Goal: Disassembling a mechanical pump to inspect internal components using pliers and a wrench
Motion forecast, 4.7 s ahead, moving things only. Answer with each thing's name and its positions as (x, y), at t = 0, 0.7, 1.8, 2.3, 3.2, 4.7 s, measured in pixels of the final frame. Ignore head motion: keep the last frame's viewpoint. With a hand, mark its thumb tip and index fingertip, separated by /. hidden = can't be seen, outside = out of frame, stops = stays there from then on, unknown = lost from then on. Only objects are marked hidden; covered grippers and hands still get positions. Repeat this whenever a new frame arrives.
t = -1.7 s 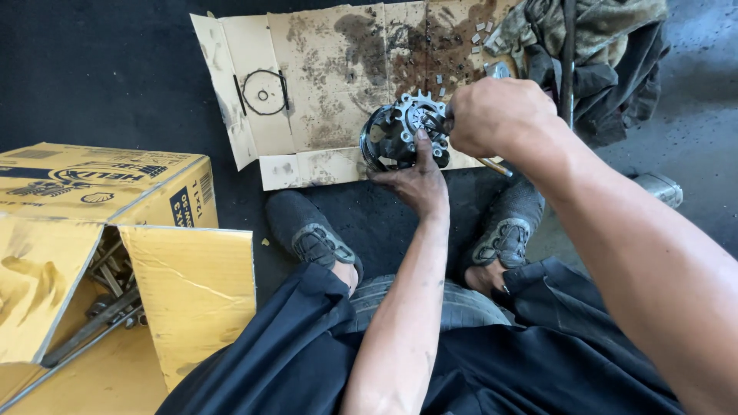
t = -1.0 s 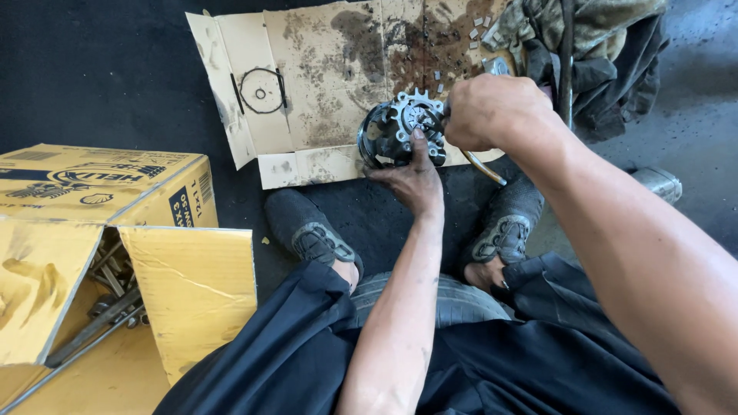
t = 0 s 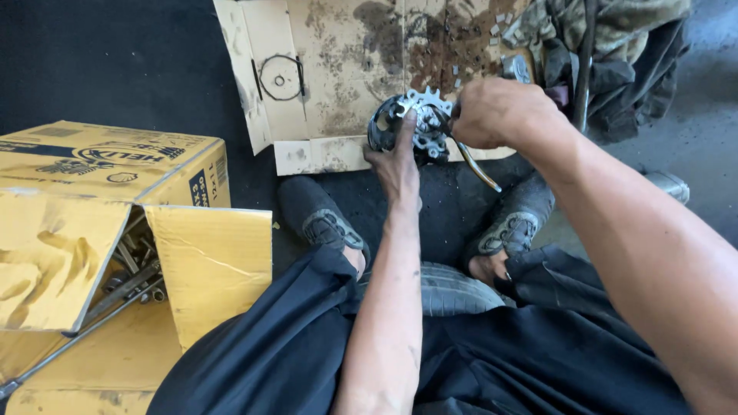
metal pump with pulley: (409, 127) (417, 128) (424, 130) (428, 128) (425, 128) (432, 134)
pliers: (460, 145) (466, 152) (476, 153) (476, 155) (467, 160) (478, 163)
left hand: (411, 119)/(388, 152) (426, 120)/(396, 151) (437, 123)/(401, 151) (441, 121)/(395, 152) (439, 125)/(392, 146) (449, 131)/(398, 150)
right hand: (477, 128)/(483, 131) (482, 122)/(492, 130) (487, 128)/(495, 138) (491, 129)/(500, 137) (474, 141)/(487, 143) (489, 146)/(506, 146)

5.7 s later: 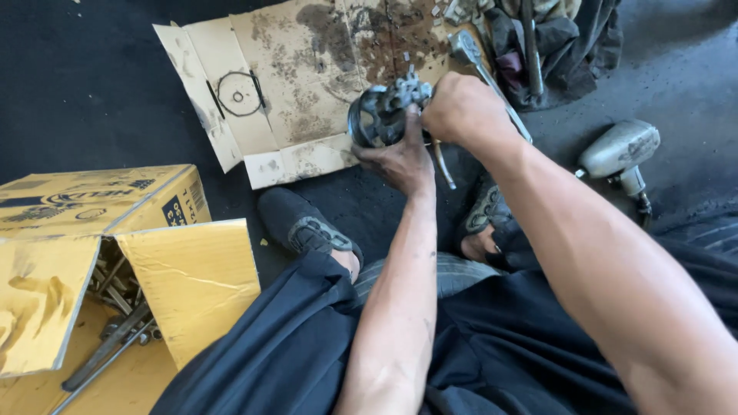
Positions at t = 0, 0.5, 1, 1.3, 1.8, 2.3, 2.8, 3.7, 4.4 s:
metal pump with pulley: (389, 111) (396, 111) (396, 111) (393, 110) (389, 109) (389, 105) (387, 99) (375, 32) (376, 39)
pliers: (436, 144) (460, 123) (465, 91) (430, 77) (426, 79) (423, 75) (414, 71) (496, 3) (462, 62)
left hand: (414, 111)/(356, 145) (411, 108)/(359, 141) (412, 109)/(357, 145) (413, 109)/(357, 142) (412, 106)/(356, 141) (413, 106)/(359, 138) (408, 95)/(358, 130) (395, 20)/(337, 65) (390, 26)/(342, 71)
right hand: (441, 112)/(455, 115) (473, 120)/(471, 113) (455, 101)/(480, 86) (430, 90)/(438, 99) (430, 104)/(433, 92) (427, 105)/(434, 92) (421, 96)/(428, 89) (484, 19)/(499, 20) (455, 92)/(465, 89)

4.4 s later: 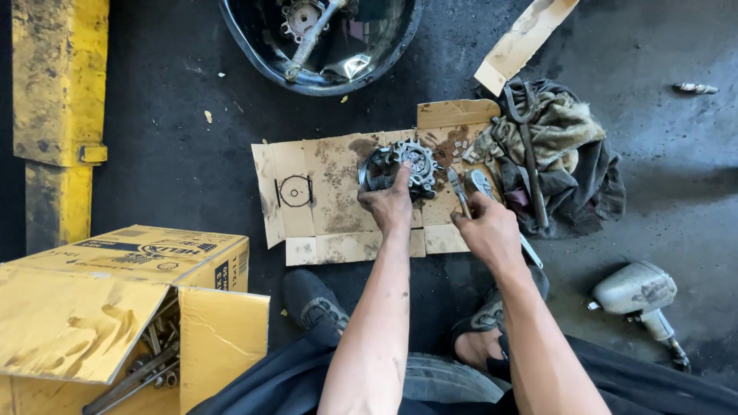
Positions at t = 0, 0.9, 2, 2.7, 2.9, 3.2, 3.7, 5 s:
pliers: (461, 196) (434, 176) (430, 173) (431, 180) (435, 175) (431, 175) hidden (469, 206)
left hand: (408, 165)/(371, 187) (407, 170)/(374, 191) (406, 167)/(365, 168) (405, 167)/(364, 170) (405, 166)/(363, 169) (407, 168)/(365, 167) (414, 168)/(368, 173) (403, 154)/(370, 165)
right hand: (455, 217)/(463, 215) (440, 201)/(442, 193) (450, 191)/(445, 186) (443, 202)/(439, 195) (454, 203)/(445, 193) (448, 187)/(449, 190) (439, 194)/(442, 195) (477, 217)/(476, 222)

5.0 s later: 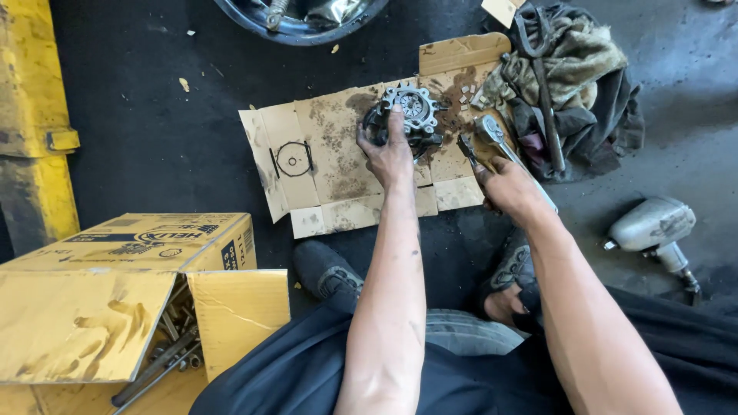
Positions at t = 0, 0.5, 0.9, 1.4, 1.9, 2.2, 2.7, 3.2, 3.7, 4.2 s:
metal pump with pulley: (401, 120) (402, 124) (443, 130) (467, 170) (519, 211) (536, 219) (541, 219) (545, 228) (540, 229) (531, 226)
pliers: (473, 158) (464, 123) stops
left hand: (398, 105)/(363, 123) (405, 108)/(365, 122) (441, 109)/(391, 108) (466, 182)/(402, 137) (550, 296)/(439, 151) (564, 311)/(452, 161) (578, 322)/(479, 177) (572, 333)/(509, 209) stops
right hand: (483, 168)/(481, 174) (464, 156)/(470, 149) (489, 85)/(471, 72) (529, 128)/(502, 102) (600, 183)/(541, 117) (609, 197)/(553, 127) (622, 179)/(540, 126) (616, 179)/(560, 129) (605, 176)/(548, 128) (589, 175)/(529, 127)

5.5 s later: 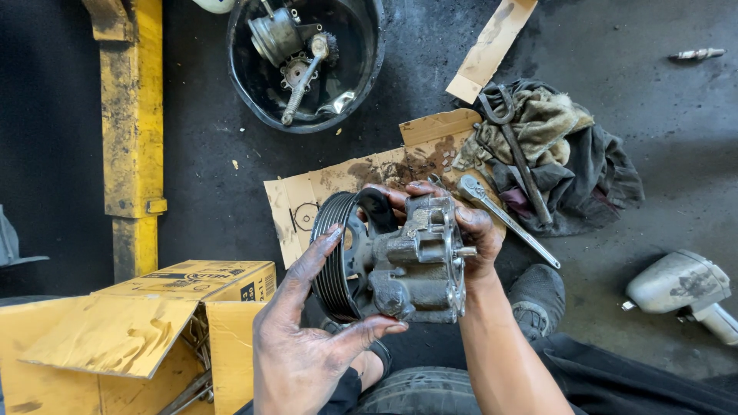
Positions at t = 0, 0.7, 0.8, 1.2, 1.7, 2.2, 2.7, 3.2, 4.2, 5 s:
metal pump with pulley: (390, 256) (390, 255) (390, 255) (390, 254) (391, 252) (391, 251) (393, 252) (387, 243) (384, 235) (391, 224)
left hand: (396, 329)/(335, 238) (392, 328)/(336, 237) (393, 330)/(335, 237) (392, 327)/(338, 237) (395, 326)/(337, 237) (391, 321)/(338, 235) (397, 326)/(321, 219) (393, 305)/(311, 215) (354, 256)/(321, 212) (377, 211)/(374, 230)
right hand: (462, 218)/(414, 187) (459, 216)/(412, 186) (460, 216)/(412, 187) (460, 215)/(410, 187) (460, 213)/(413, 185) (461, 213)/(412, 184) (466, 216)/(417, 187) (451, 206)/(395, 182) (425, 193)/(407, 185) (426, 183)/(427, 182)

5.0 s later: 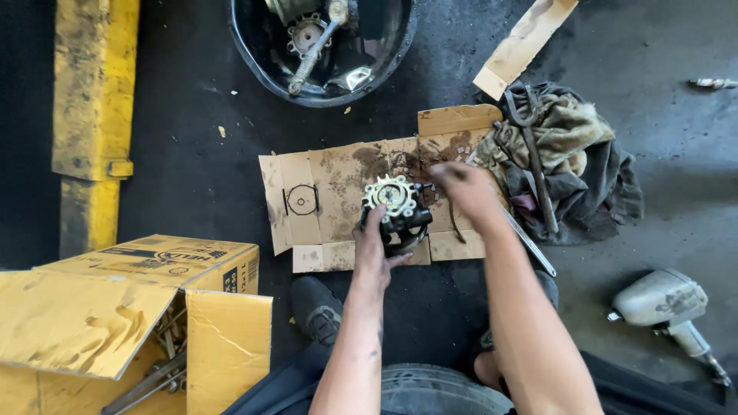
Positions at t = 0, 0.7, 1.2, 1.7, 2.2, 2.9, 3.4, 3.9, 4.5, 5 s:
metal pump with pulley: (394, 213) (398, 205) (397, 205) (400, 202) (401, 202) (403, 202) (403, 202) (402, 201) (406, 200) (404, 194)
pliers: (455, 221) (455, 221) (455, 221) (455, 221) (455, 221) (455, 221) (455, 221) (448, 183) (371, 191) (320, 184)
right hand: (438, 174)/(435, 173) (522, 211)/(527, 206) (514, 224)/(520, 211) (512, 204)/(514, 197) (515, 195)/(518, 184) (519, 188)/(530, 182) (519, 172)/(526, 166) (466, 210)/(479, 202) (466, 184)/(464, 181) (427, 167)/(441, 182)

